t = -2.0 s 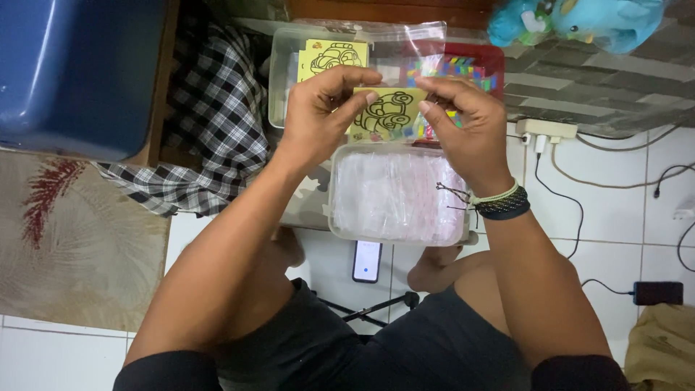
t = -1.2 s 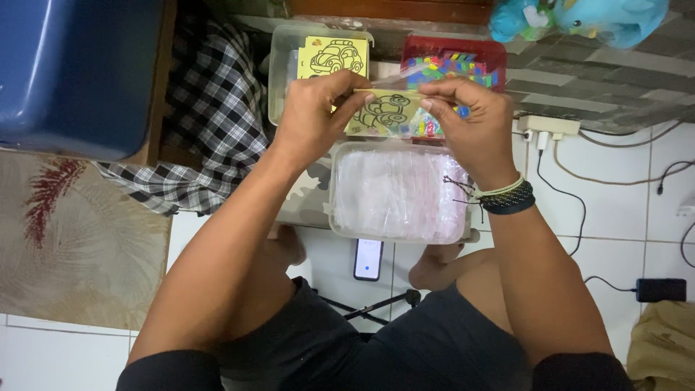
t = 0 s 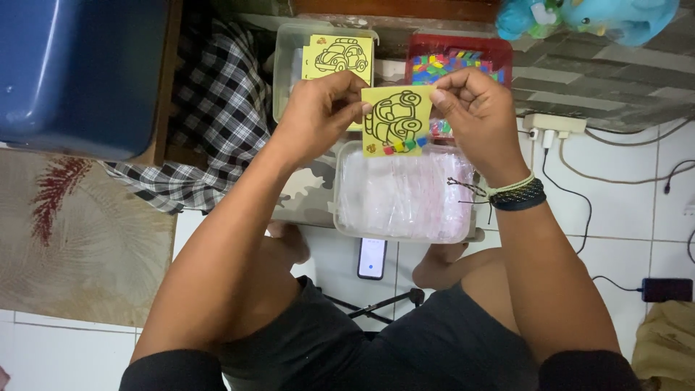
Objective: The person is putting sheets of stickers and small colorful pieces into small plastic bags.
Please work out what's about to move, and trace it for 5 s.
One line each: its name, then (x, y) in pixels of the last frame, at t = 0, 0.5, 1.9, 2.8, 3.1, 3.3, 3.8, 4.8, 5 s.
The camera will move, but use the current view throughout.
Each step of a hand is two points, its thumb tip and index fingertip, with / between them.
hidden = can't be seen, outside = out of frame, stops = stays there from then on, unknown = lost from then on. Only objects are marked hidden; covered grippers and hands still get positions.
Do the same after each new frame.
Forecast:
filled clear bag with yellow car sheet and colored pieces: (395, 121) (395, 106) (582, 115) (496, 235) (500, 221) (502, 219) (522, 199) (527, 184) (527, 184)
left hand: (364, 110)/(362, 104) (362, 97)/(351, 98) (364, 151)/(370, 139) (352, 200)/(355, 184) (356, 197)/(360, 183) (356, 197)/(359, 182) (344, 199)/(350, 182) (352, 201)/(359, 176) (355, 182)/(358, 170)
right hand: (433, 96)/(436, 91) (429, 107)/(433, 96) (638, 127)/(670, 118) (510, 241)/(513, 236) (478, 237)/(492, 223) (477, 238)/(490, 227) (502, 216)/(512, 204) (503, 200)/(507, 193) (552, 169)/(554, 154)

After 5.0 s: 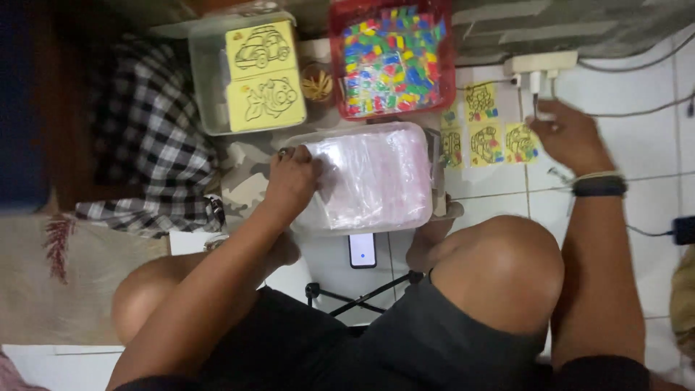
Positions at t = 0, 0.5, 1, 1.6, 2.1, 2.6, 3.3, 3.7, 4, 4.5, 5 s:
small clear plastic bag: hidden (343, 162) (317, 172) (309, 152) (296, 126) (291, 122) (320, 115) (298, 106) (301, 104) (283, 101) (295, 107)
left hand: (316, 185)/(317, 172) (315, 176)/(321, 176) (299, 172)/(303, 173) (303, 189)/(315, 155) (288, 153)/(291, 143) (282, 153)/(283, 138) (325, 156)/(270, 87) (312, 147)/(307, 107) (294, 139)/(299, 111) (281, 133)/(279, 106) (297, 146)/(294, 116)
right hand: (535, 126)/(538, 107) (338, 155)/(328, 133) (331, 166)/(326, 162) (316, 139)/(312, 129) (313, 125)/(316, 80) (307, 140)/(321, 75) (328, 115)/(337, 119) (293, 157)/(289, 127) (314, 115)/(323, 60) (314, 136)/(320, 50) (307, 148)/(304, 101)

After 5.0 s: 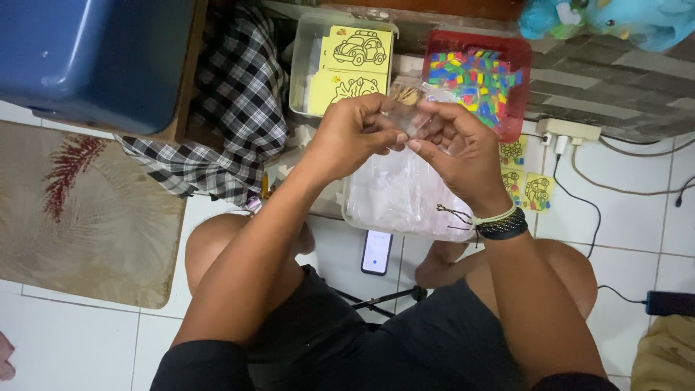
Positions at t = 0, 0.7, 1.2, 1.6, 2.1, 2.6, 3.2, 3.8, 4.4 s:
small clear plastic bag: (410, 105) (360, 39) (332, 27) (306, 23) (307, 20) (309, 17) (394, 43) (439, 102) (438, 109)
yellow car sticker sheet: (359, 49) (359, 49) (359, 49) (365, 55) (373, 63) (380, 71) (493, 52) (514, 32) (489, 41)
left hand: (399, 140)/(403, 113) (333, 83)/(335, 60) (301, 74)/(307, 54) (285, 67)/(287, 53) (288, 62)/(285, 45) (295, 61)/(291, 36) (367, 85)/(375, 63) (413, 132)/(428, 106) (414, 129)/(435, 108)
right hand: (408, 144)/(423, 103) (430, 120)/(425, 109) (359, 100)/(349, 80) (367, 50)/(365, 41) (349, 42)/(337, 25) (392, 82)/(382, 66) (507, 87)/(577, 17) (523, 76)/(597, 17) (506, 76)/(564, 11)

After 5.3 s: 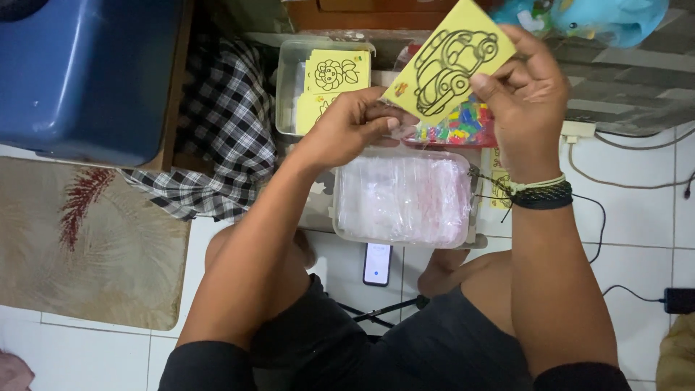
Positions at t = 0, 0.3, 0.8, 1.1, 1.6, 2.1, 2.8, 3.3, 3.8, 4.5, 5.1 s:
small clear plastic bag: (418, 114) (411, 111) (407, 109) (409, 105) (396, 128) (421, 107) (397, 91) (386, 87) (381, 85) (384, 74) (418, 113)
yellow car sticker sheet: (450, 63) (425, 92) (414, 99) (407, 113) (386, 142) (407, 128) (384, 107) (375, 103) (371, 100) (372, 98) (402, 131)
strip of small colorful packets: hidden hidden hidden hidden hidden hidden hidden hidden hidden (489, 82) (466, 86)
left hand: (394, 125)/(403, 114) (400, 124)/(406, 119) (399, 122)/(403, 116) (399, 127)/(401, 122) (396, 127)/(406, 107) (393, 136)/(401, 122) (367, 118)/(374, 100) (357, 116)/(357, 100) (353, 113)/(352, 99) (356, 109)/(358, 97) (382, 138)/(385, 126)
right hand: (476, 83)/(502, 28) (465, 81)/(473, 51) (451, 94)/(450, 71) (439, 102)/(438, 79) (415, 134)/(414, 114) (440, 106)/(446, 102) (473, 93)/(470, 84) (439, 153)/(432, 142) (436, 148)/(428, 142) (502, 89)/(507, 75) (485, 92)/(488, 80)

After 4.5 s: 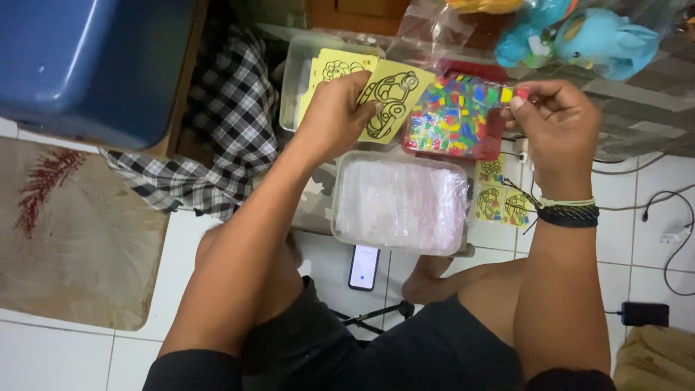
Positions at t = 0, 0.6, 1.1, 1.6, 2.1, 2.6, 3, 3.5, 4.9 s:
small clear plastic bag: (404, 76) (431, 120) (431, 132) (437, 123) (438, 124) (405, 80) (360, 60) (367, 56) (365, 69)
yellow car sticker sheet: (389, 100) (413, 135) (421, 143) (423, 138) (428, 136) (400, 91) (359, 68) (362, 73) (362, 76)
strip of small colorful packets: (504, 96) (486, 97) (445, 129) (423, 152) (420, 160) (398, 121) (366, 102) (360, 110) (356, 110)
left hand: (371, 109)/(374, 97) (392, 141)/(396, 129) (398, 151)/(403, 140) (409, 147)/(417, 136) (410, 151)/(420, 133) (379, 98)/(383, 96) (337, 78)/(348, 57) (338, 86)/(343, 78) (335, 89)/(343, 77)
right hand: (516, 104)/(523, 91) (504, 105)/(509, 94) (461, 125)/(461, 111) (503, 97)/(541, 48) (471, 109)/(471, 109) (481, 99)/(476, 100) (413, 139)/(404, 115) (388, 124)/(384, 115) (404, 102)/(403, 92)

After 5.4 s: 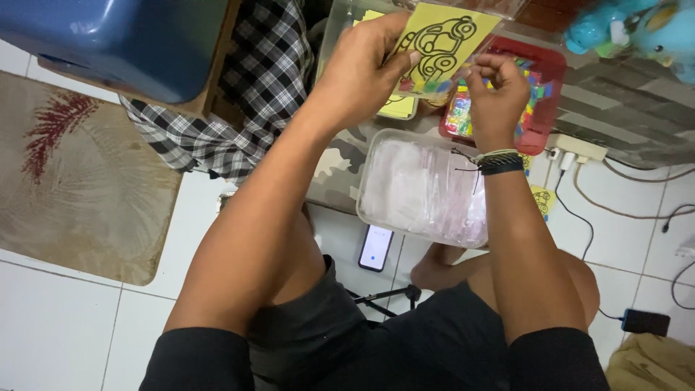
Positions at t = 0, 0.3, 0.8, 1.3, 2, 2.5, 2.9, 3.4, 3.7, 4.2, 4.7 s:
small clear plastic bag: (447, 43) (456, 43) (480, 71) (481, 101) (491, 111) (494, 92) (501, 94) (498, 91) (492, 88) (492, 81) (505, 84)
yellow car sticker sheet: (443, 50) (448, 56) (463, 86) (468, 109) (480, 122) (482, 104) (494, 104) (488, 106) (484, 101) (481, 99) (495, 101)
strip of small colorful packets: (428, 87) (431, 89) (450, 111) (451, 129) (462, 152) (468, 135) (475, 130) (479, 127) (473, 122) (473, 118) (484, 125)
wooden toothpick: (462, 75) (506, 57) (604, 64) (546, 67) (480, 105) (482, 89) hidden hidden hidden hidden hidden
left hand: (409, 59)/(421, 46) (414, 62)/(423, 54) (437, 86)/(430, 88) (441, 110)/(446, 102) (458, 125)/(459, 124) (463, 107)/(469, 101) (470, 110)/(477, 100) (481, 82)/(482, 87) (479, 76)/(483, 77) (474, 62)/(482, 25) (482, 91)/(503, 61)
right hand: (468, 74)/(476, 61) (519, 64)/(537, 50) (651, 65)/outside (567, 69)/(593, 61) (514, 89)/(525, 79) (557, 87)/(586, 41) (559, 78)/(554, 73) (537, 83)/(532, 82) (530, 83)/(529, 85) (540, 77)/(517, 88) (565, 75)/(546, 85)

